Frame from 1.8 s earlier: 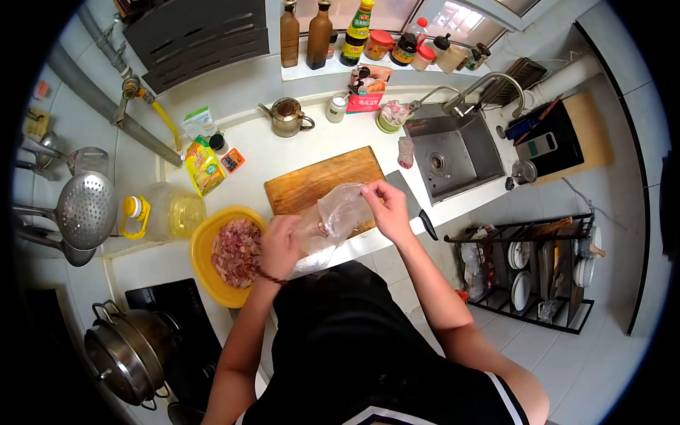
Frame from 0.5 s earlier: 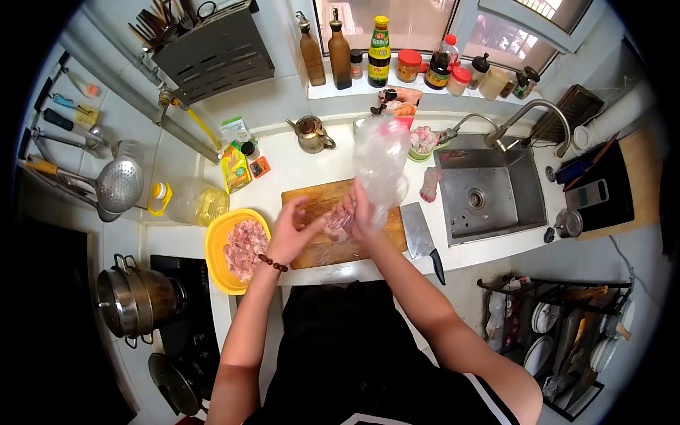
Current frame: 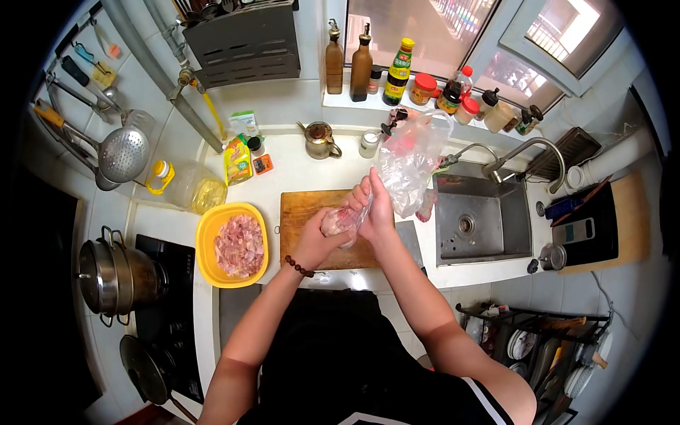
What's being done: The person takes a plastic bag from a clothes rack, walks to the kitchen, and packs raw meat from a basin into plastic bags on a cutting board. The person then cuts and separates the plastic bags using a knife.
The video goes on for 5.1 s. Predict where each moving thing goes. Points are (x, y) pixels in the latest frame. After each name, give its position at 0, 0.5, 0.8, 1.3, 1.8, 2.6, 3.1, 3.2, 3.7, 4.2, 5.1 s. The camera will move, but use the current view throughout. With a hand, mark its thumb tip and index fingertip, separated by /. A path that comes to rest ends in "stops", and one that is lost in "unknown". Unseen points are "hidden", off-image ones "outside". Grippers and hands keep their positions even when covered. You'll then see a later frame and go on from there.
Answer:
clear plastic bag with raw meat: (391, 178) (362, 165) (361, 155) (363, 157) (364, 163) (359, 222) (356, 228) (362, 225) (360, 259) stops
left hand: (354, 236)/(345, 214) (342, 223)/(335, 216) (341, 217)/(340, 219) (330, 207)/(335, 220) (327, 208)/(338, 217) (327, 230)/(329, 233) (340, 242)/(341, 241) (346, 246)/(349, 244) (349, 247)/(348, 242) (347, 242)/(344, 237) (343, 244)/(345, 239)
right hand: (376, 167)/(370, 192) (340, 162)/(323, 194) (341, 153)/(317, 187) (341, 151)/(315, 177) (348, 153)/(323, 173) (353, 238)/(353, 232) (374, 249)/(390, 229) (353, 244)/(356, 219) (352, 252)/(352, 247) (356, 244)/(358, 244) (349, 246)/(346, 248)

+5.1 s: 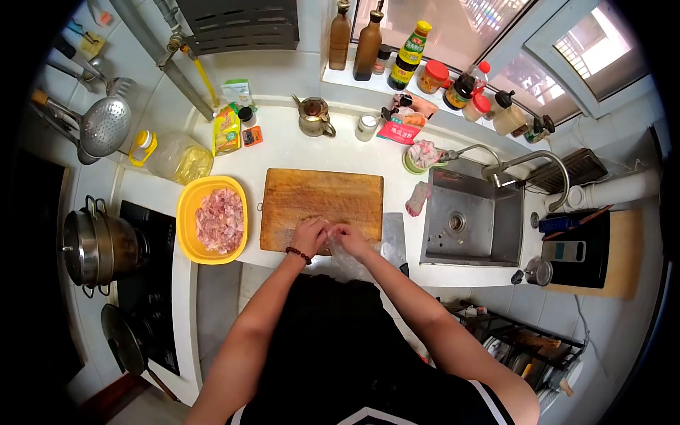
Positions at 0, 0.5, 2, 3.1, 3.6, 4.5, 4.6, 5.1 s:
left hand: (325, 232)/(327, 227) (333, 238)/(331, 231) (332, 230)/(329, 230) (336, 233)/(336, 234) (337, 230)/(338, 229) (334, 220)/(328, 226) (329, 220)/(323, 227) (301, 209)/(297, 220)
right hand: (331, 234)/(328, 236) (335, 239)/(339, 236) (342, 238)/(347, 238) (341, 237)/(341, 236) (342, 240)/(342, 248) (343, 224)/(342, 232) (339, 231)/(339, 241) (363, 242)/(368, 255)

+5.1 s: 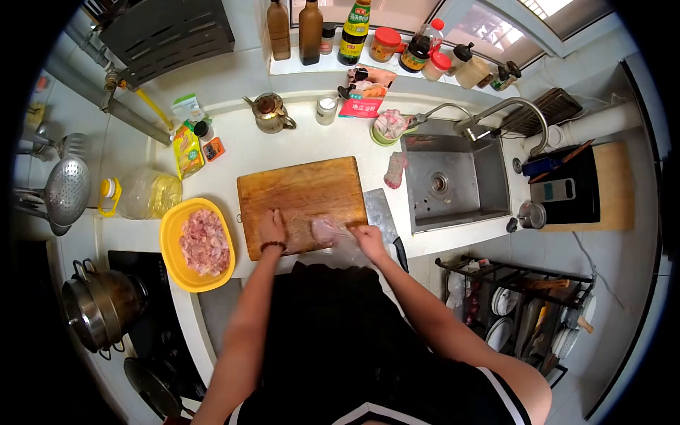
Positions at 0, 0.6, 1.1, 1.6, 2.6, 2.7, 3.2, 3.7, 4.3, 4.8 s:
clear plastic bag with raw meat: (333, 238) (348, 246) (319, 246) (309, 237) (317, 240) (317, 240) (308, 243) (324, 248) (317, 245) (314, 237)
left hand: (280, 210)/(279, 222) (341, 245)/(346, 230) (308, 241)/(307, 234) (294, 236)/(292, 231) (296, 234)/(296, 232) (295, 234)/(295, 232) (304, 241)/(299, 225) (313, 241)/(316, 224) (298, 228)/(299, 219) (299, 238)/(298, 230)
right hand: (350, 228)/(358, 240) (353, 235)/(362, 234) (327, 240)/(328, 235) (322, 229)/(315, 222) (315, 224)/(319, 226) (319, 223)/(324, 225) (313, 239)/(308, 229) (322, 237)/(330, 230) (314, 233)/(313, 229) (324, 235)/(323, 231)

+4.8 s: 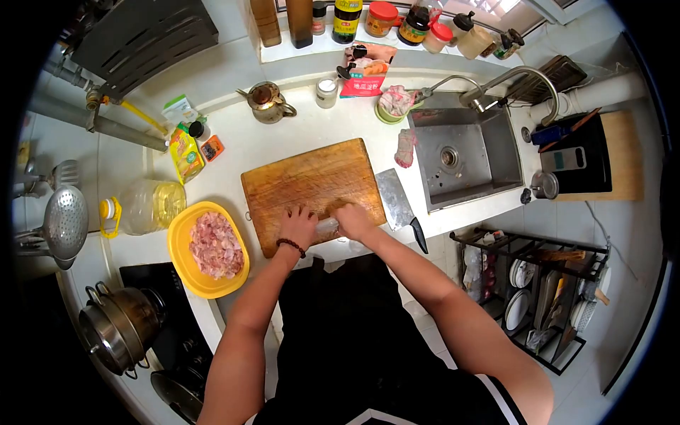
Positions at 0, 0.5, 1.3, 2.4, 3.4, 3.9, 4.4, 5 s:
clear plastic bag with raw meat: (328, 227) (328, 191) (345, 186) (342, 186) (335, 187) (334, 190) stops
cleaver with black handle: (396, 202) (396, 202) (400, 200) (313, 196) (309, 193) (309, 187) (315, 205) (306, 201)
left hand: (313, 230)/(311, 221) (331, 217)/(317, 200) (326, 212)/(324, 208) (329, 223)/(321, 210) (324, 226)/(316, 216) (315, 228)/(306, 220) stops
right hand: (338, 225)/(337, 220) (342, 168)/(335, 146) (417, 231)/(421, 226) (341, 225)/(342, 218) (337, 216)/(337, 207) (335, 211)/(337, 202) (339, 234)/(339, 223) (328, 227)/(329, 219)

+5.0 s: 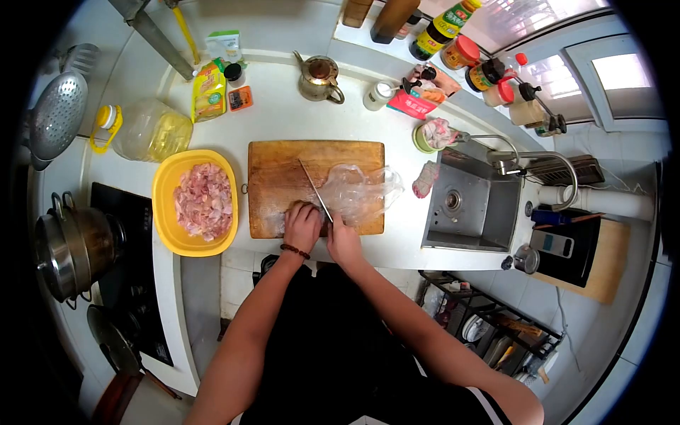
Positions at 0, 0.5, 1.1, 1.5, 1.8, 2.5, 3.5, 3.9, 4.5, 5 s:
clear plastic bag with raw meat: (348, 195) (345, 196) (340, 197) (347, 198) (347, 197) (341, 198) (335, 197) stops
cleaver with black handle: (317, 192) (322, 201) (322, 200) (333, 195) (329, 199) (316, 191) (312, 194) (312, 188) (318, 189) (300, 179)
left hand: (318, 220)/(317, 213) (317, 219)/(315, 211) (310, 217)/(309, 211) (312, 221)/(309, 212) (313, 220)/(310, 212) (310, 220)/(311, 213) (306, 219)/(304, 211) (300, 221)/(300, 213) (294, 218)/(294, 202) (297, 217)/(297, 209)
right hand: (331, 227)/(334, 220) (338, 237)/(339, 229) (338, 235)/(340, 228) (342, 233)/(346, 227) (335, 240)/(339, 232) (329, 228)/(333, 220) (327, 227)/(330, 218) (323, 222)/(328, 217) (330, 223)/(336, 216) (312, 215)/(317, 211)

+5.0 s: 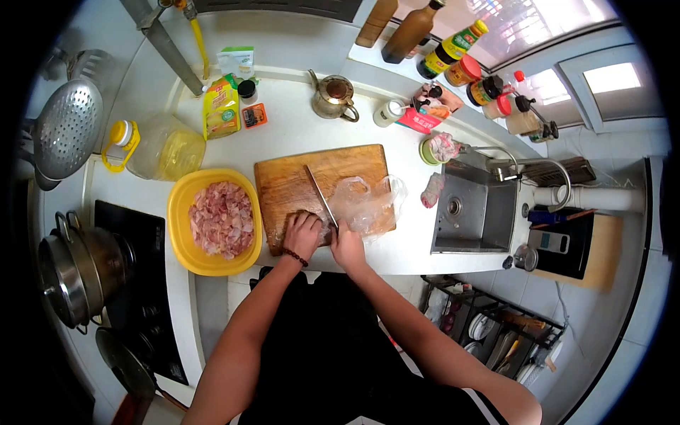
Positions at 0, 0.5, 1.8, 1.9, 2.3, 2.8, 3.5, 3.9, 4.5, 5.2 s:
clear plastic bag with raw meat: (351, 209) (351, 208) (350, 211) (348, 213) (349, 213) (342, 216) (327, 222) (345, 213) (334, 213) (319, 225)
cleaver with black handle: (321, 195) (318, 195) (320, 198) (317, 196) (313, 187) (318, 186) (337, 173) (419, 192) (412, 188) (380, 191)
left hand: (319, 233)/(319, 224) (317, 232)/(320, 225) (313, 232)/(314, 222) (313, 233)/(315, 224) (315, 235)/(316, 230) (303, 225)/(302, 221) (303, 221)/(301, 219) (308, 232)/(305, 223) (296, 229)/(292, 229) (300, 235)/(299, 226)
right hand: (334, 229)/(338, 226) (331, 225)/(336, 223) (332, 232)/(336, 231) (327, 230)/(332, 229) (324, 222)/(329, 219) (328, 221)/(335, 215) (343, 212)/(346, 209) (421, 217)/(419, 224) (419, 213)/(417, 219) (331, 233)/(338, 197)

